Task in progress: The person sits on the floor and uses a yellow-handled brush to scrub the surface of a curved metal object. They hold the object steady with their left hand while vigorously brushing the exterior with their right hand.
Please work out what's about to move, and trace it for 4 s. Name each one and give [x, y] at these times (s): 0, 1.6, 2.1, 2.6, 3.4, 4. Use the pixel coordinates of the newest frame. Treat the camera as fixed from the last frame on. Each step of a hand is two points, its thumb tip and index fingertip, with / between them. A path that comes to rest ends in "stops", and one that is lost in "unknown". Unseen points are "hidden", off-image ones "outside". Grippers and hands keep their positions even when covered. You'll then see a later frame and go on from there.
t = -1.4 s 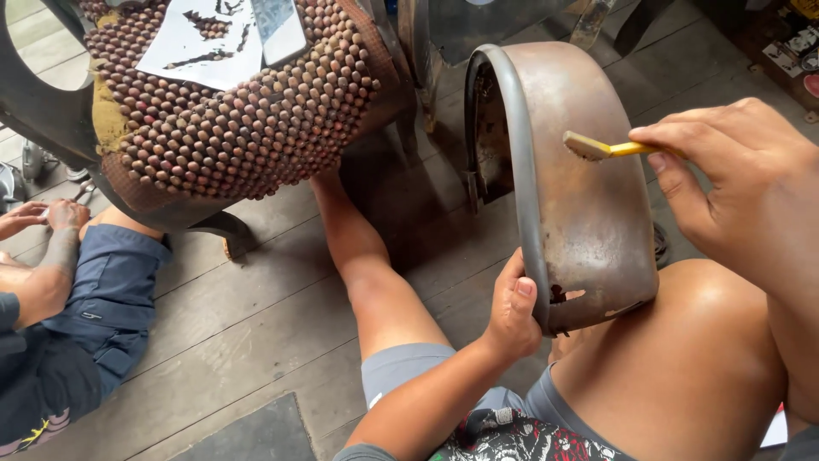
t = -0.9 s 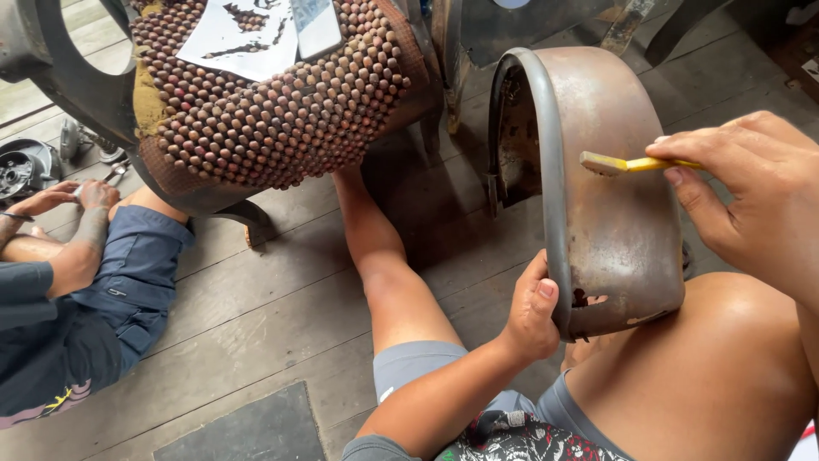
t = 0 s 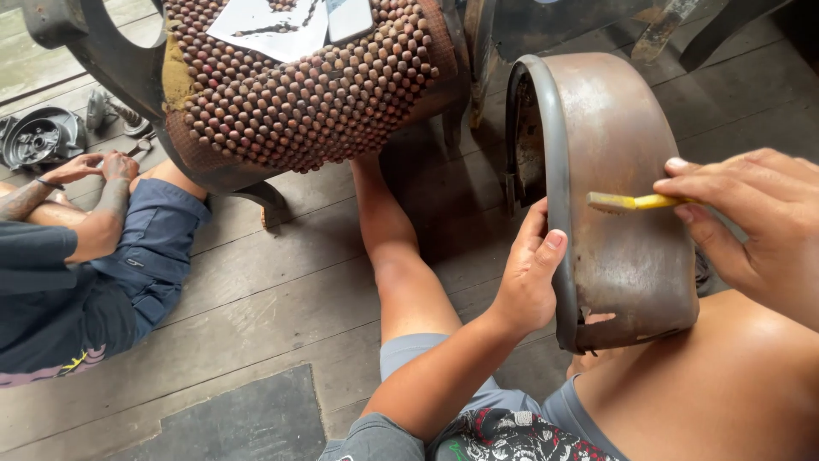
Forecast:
curved rusty metal fender: [614, 199] [602, 232] [572, 224] [575, 228] [593, 209] [589, 209]
yellow-handled wire brush: [648, 201] [723, 199] hidden hidden [665, 246] [677, 228]
left hand: [560, 237]/[574, 197] [563, 275]/[572, 242] [534, 282]/[537, 247] [530, 314]/[534, 274] [534, 221]/[528, 228] [515, 214]/[504, 230]
right hand: [690, 208]/[671, 185] [680, 183]/[690, 190] unknown

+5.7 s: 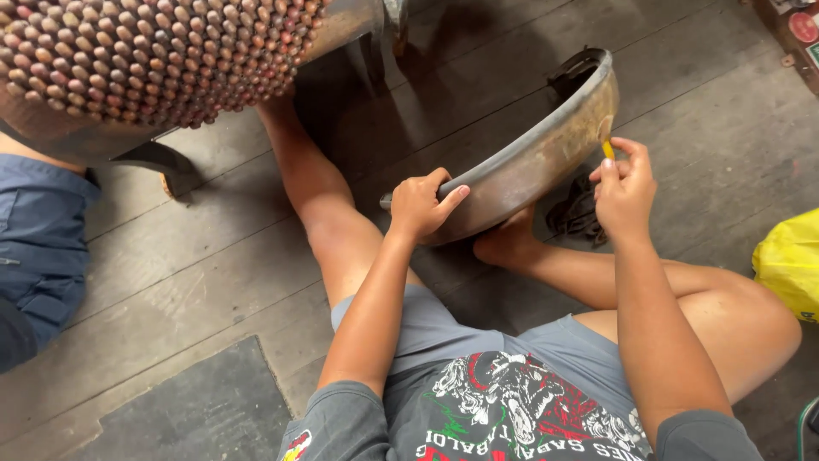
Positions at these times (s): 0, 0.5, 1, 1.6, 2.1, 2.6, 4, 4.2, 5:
yellow-handled wire brush: [609, 152] [562, 166] [548, 173] [596, 144] [548, 184] [606, 148] [564, 202] [552, 208] [598, 145]
left hand: [463, 191]/[445, 190] [463, 194]/[445, 191] [465, 194]/[445, 190] [465, 197]/[445, 193] [463, 195]/[443, 192] [463, 193]/[444, 190] [457, 191]/[444, 179] [477, 185]/[465, 165] [476, 170]/[468, 174]
right hand: [610, 160]/[609, 143] [564, 171]/[558, 157] [555, 183]/[548, 169] [596, 157]/[589, 148] [557, 191]/[548, 180] [602, 153]/[601, 137] [560, 209]/[563, 204] [551, 217]/[553, 210] [596, 158]/[598, 137]

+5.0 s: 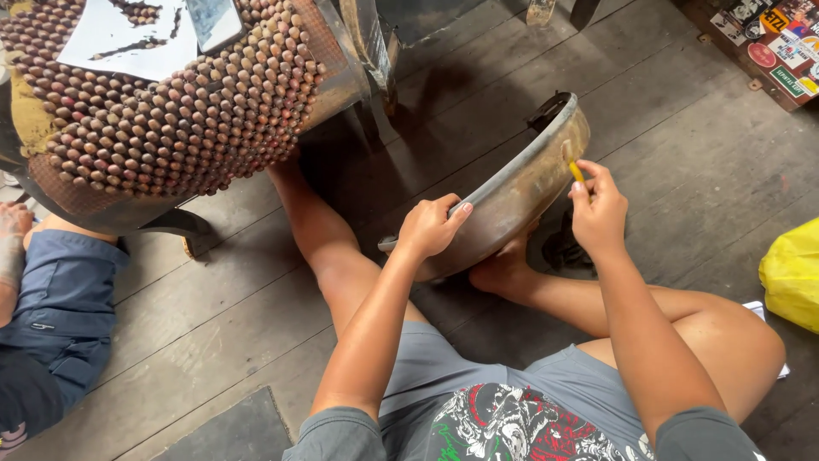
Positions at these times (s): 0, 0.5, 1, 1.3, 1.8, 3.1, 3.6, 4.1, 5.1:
yellow-handled wire brush: [578, 175] [525, 210] [510, 239] [565, 198] [565, 187] [536, 206] [541, 203] [533, 208] [558, 191]
right hand: [579, 187]/[578, 169] [530, 216]/[524, 198] [520, 244]/[507, 229] [571, 211]/[566, 193] [572, 199]/[568, 179] [545, 219]/[543, 210] [541, 221]/[540, 211] [541, 221]/[539, 212] [552, 208]/[552, 202]

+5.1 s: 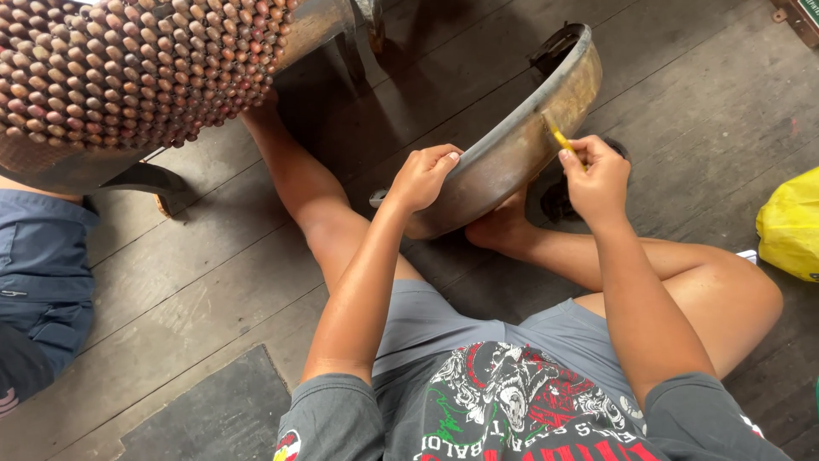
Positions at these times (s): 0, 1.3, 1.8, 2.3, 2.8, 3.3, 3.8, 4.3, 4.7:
yellow-handled wire brush: [563, 142] [562, 148] [560, 159] [582, 140] [561, 158] [577, 150] [573, 152] [561, 162] [574, 151]
left hand: [451, 158]/[464, 163] [454, 164]/[462, 170] [453, 162]/[461, 168] [457, 160]/[462, 163] [462, 168]/[459, 162] stops
right hand: [555, 161]/[556, 155] [569, 159]/[567, 149] [568, 165]/[563, 154] [579, 156]/[575, 141] [569, 169]/[564, 155] [578, 161]/[578, 150] [576, 161]/[575, 151] [563, 173]/[564, 160] [581, 159]/[579, 152]

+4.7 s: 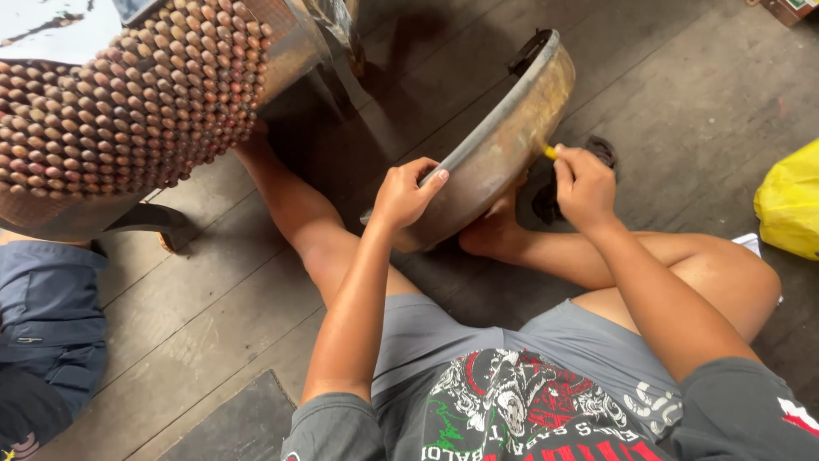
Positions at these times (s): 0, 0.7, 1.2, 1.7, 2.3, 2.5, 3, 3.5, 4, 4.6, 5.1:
yellow-handled wire brush: [552, 152] [544, 152] [507, 179] [493, 194] [496, 196] [506, 174] [506, 161] [506, 156] [511, 152] [532, 139] [481, 179]
left hand: [443, 177]/[442, 172] [443, 176]/[442, 171] [442, 176]/[442, 172] [435, 170]/[445, 179] [438, 168]/[447, 177] [437, 168]/[447, 177] [438, 166]/[446, 176] [432, 160]/[445, 168] stops
right hand: [560, 159]/[557, 153] [540, 166]/[542, 159] [517, 186]/[516, 181] [501, 187]/[503, 189] [506, 194]/[505, 186] [507, 190]/[503, 181] [504, 178]/[504, 172] [501, 174]/[502, 165] [518, 164]/[519, 158] [529, 154]/[529, 148] [492, 177]/[494, 172]

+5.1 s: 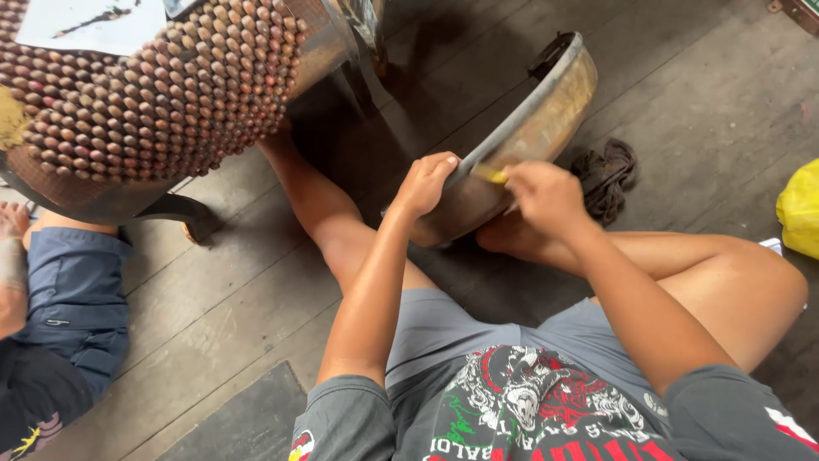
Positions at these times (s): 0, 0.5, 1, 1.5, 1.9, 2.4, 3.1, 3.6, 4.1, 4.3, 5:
yellow-handled wire brush: [502, 178] [528, 165] [527, 157] [507, 179] [541, 170] [579, 170] [574, 148] [587, 143] [540, 192] [635, 154] [524, 176]
left hand: [451, 158]/[463, 168] [451, 159]/[464, 169] [455, 164]/[464, 175] [456, 165]/[462, 171] [468, 171]/[462, 169] [508, 134]/[483, 140] [499, 131]/[479, 141] [496, 130]/[478, 140] [495, 133]/[486, 113] [526, 165]/[521, 113] [488, 147]/[467, 115]
right hand: [513, 176]/[515, 171] [530, 177]/[530, 169] [531, 164]/[531, 158] [515, 177]/[513, 171] [541, 184]/[539, 163] [583, 182]/[578, 168] [578, 167]/[571, 144] [591, 165]/[584, 144] [564, 203]/[553, 184] [633, 177]/[634, 159] [539, 181]/[532, 168]

